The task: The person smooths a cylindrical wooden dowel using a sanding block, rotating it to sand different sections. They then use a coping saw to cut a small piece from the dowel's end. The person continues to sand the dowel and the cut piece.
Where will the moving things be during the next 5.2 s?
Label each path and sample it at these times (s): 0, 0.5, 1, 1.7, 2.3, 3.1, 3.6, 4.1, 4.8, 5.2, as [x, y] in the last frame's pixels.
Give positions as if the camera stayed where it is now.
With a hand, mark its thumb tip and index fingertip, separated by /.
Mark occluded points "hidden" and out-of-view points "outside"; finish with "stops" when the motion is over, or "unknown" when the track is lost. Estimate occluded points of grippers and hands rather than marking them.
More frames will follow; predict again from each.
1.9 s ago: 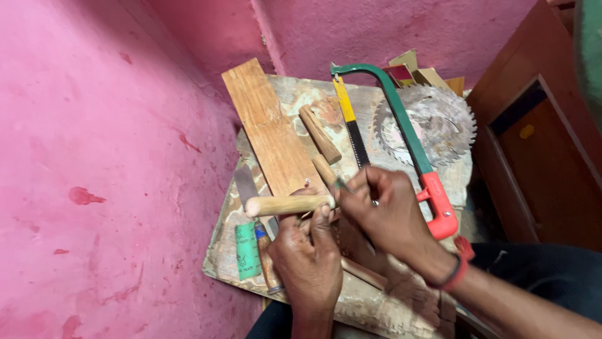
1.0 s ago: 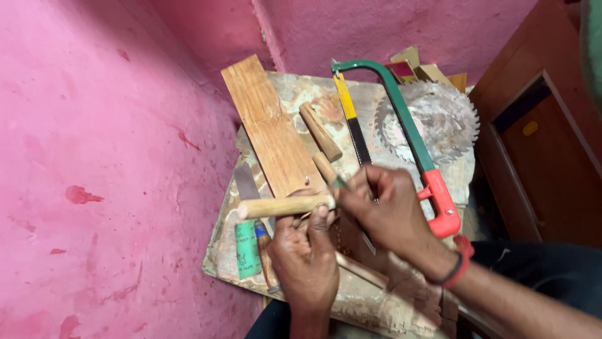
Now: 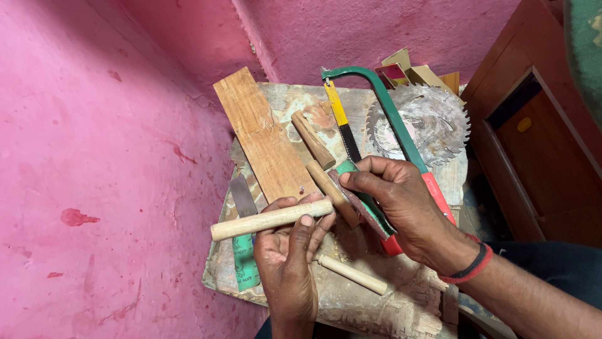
light wooden dowel with grooved end: [272, 219] [270, 225] [282, 228] [289, 223] [280, 228] [279, 226] [290, 226] [296, 221] [289, 221] [283, 224]
folded green-backed sandpaper: [365, 200] [346, 214] [344, 216] [343, 202] [344, 224] [344, 225] [344, 211] [343, 199] [342, 199] [339, 210]
left hand: [305, 218]/[294, 200] [315, 218]/[301, 200] [323, 219]/[313, 201] [326, 222]/[316, 205] [321, 219]/[308, 203] [321, 218]/[310, 202] [326, 219]/[315, 203] [331, 219]/[322, 203] [326, 216]/[315, 200] [323, 218]/[310, 202]
right hand: [347, 177]/[347, 186] [331, 200]/[333, 203] [327, 201]/[339, 210] [330, 193]/[344, 208] [326, 200]/[336, 210] [327, 202]/[338, 213] [329, 195]/[341, 205] [331, 192]/[344, 204] [328, 195]/[338, 205] [325, 196]/[336, 206]

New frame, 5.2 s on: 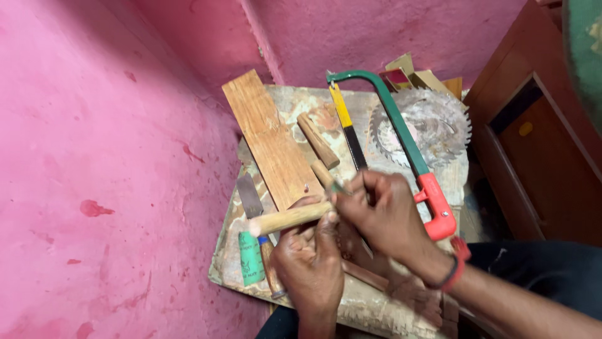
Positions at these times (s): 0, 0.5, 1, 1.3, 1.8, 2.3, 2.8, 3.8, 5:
light wooden dowel with grooved end: [292, 218] [301, 215] [297, 213] [299, 214] [292, 209] [292, 209] [220, 214] [291, 203] [295, 208]
folded green-backed sandpaper: [346, 205] [348, 189] [344, 189] [347, 192] [341, 188] [345, 194] [407, 138] [367, 196] [348, 197]
left hand: [331, 213]/[318, 197] [340, 215]/[329, 201] [335, 213]/[324, 198] [337, 213]/[325, 199] [331, 210]/[318, 193] [329, 204]/[318, 191] [258, 198]/[246, 188] [321, 203]/[313, 188] [334, 209]/[324, 197]
right hand: [332, 191]/[344, 201] [339, 189]/[349, 198] [334, 187]/[345, 199] [339, 191]/[349, 201] [332, 188]/[342, 198] [333, 189]/[346, 199] [402, 119]/[400, 126] [348, 176]/[351, 182] [334, 188]/[344, 196]

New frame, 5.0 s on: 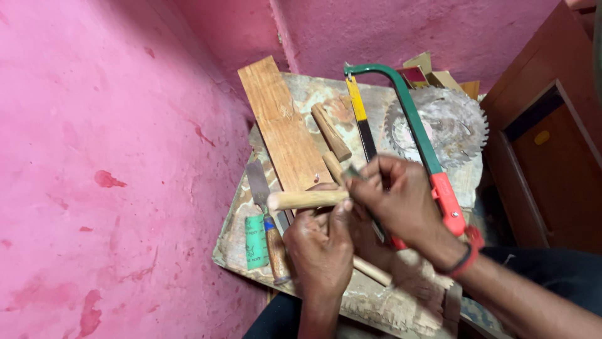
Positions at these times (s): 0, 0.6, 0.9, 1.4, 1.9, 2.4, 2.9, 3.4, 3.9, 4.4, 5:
folded green-backed sandpaper: [362, 193] [363, 210] [363, 206] [368, 218] [367, 213] [369, 214] [366, 208] [363, 202] [362, 194] [363, 187] [360, 187]

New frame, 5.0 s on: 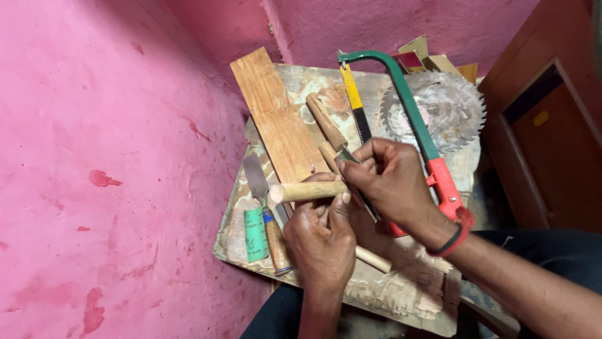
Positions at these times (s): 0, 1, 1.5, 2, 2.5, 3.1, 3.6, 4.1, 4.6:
light wooden dowel with grooved end: [309, 191] [299, 190] [298, 196] [294, 194] [291, 197] [291, 201] [295, 199] stops
folded green-backed sandpaper: [357, 179] [358, 189] [358, 205] [356, 208] [354, 200] [355, 211] [354, 196] [353, 187] [349, 179]
left hand: [341, 199]/[330, 181] [334, 194]/[320, 177] [334, 194]/[318, 180] stops
right hand: [344, 174]/[357, 184] [343, 176]/[354, 185] [341, 177]/[353, 187] [342, 184]/[353, 191] [340, 183]/[348, 190] [338, 180]/[347, 187] [342, 181]/[351, 189] [345, 178]/[350, 185] [336, 172]/[346, 179]

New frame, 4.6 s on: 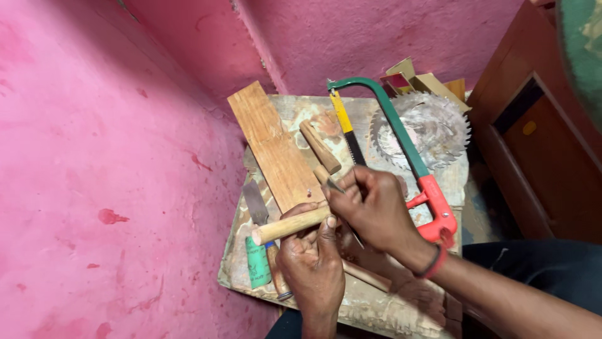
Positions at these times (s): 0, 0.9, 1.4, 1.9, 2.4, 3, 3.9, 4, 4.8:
light wooden dowel with grooved end: [292, 225] [290, 224] [289, 228] [290, 220] [289, 189] [328, 216] [329, 173] [306, 234] [308, 238]
folded green-backed sandpaper: [341, 203] [361, 202] [351, 211] [361, 203] [369, 191] [369, 175] [363, 208] [364, 194] [365, 199]
left hand: [327, 223]/[311, 208] [320, 223]/[302, 209] [330, 221]/[309, 209] [309, 214]/[304, 202] [299, 214]/[307, 201] [337, 224]/[325, 195] [182, 258]/[236, 185] [177, 262]/[230, 185] [179, 262]/[227, 188]
right hand: [328, 198]/[338, 204] [347, 181]/[345, 190] [337, 198]/[337, 198] [347, 183]/[346, 194] [359, 168]/[351, 172] [344, 176]/[357, 192] [354, 174]/[349, 187] [349, 187]/[349, 200] [336, 207]/[340, 213]

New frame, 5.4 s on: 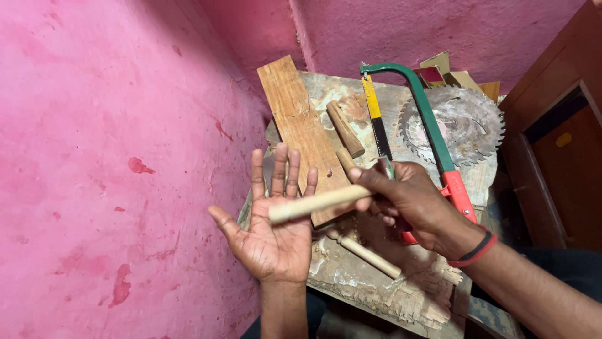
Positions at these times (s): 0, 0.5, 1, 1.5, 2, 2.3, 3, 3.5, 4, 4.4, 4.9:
light wooden dowel with grooved end: [321, 202] [331, 176] [338, 184] [333, 192] [332, 179] [335, 178] [339, 176] [340, 174] [337, 176] [303, 211] [331, 253]
folded green-backed sandpaper: [387, 176] [398, 195] [401, 195] [399, 171] [397, 170] [402, 189] [406, 183] [409, 182] [404, 185] [390, 166] [375, 179]
left hand: [206, 209]/[261, 152] [288, 177]/[284, 158] [300, 186]/[291, 172] [294, 190]/[295, 185] [285, 183]/[290, 173] [311, 192]/[303, 169] [317, 196]/[309, 174] [312, 193]/[304, 170] [309, 188]/[305, 168] [279, 181]/[297, 168] [348, 203]/[349, 200]
right hand: [357, 173]/[362, 191] [369, 165]/[374, 182] [370, 164]/[371, 182] [367, 168]/[377, 184] [367, 162]/[374, 179] [373, 160]/[375, 175] [383, 152]/[379, 159] [386, 153]/[381, 161] [377, 156]/[378, 173] [364, 163]/[373, 182] [354, 188]/[355, 199]

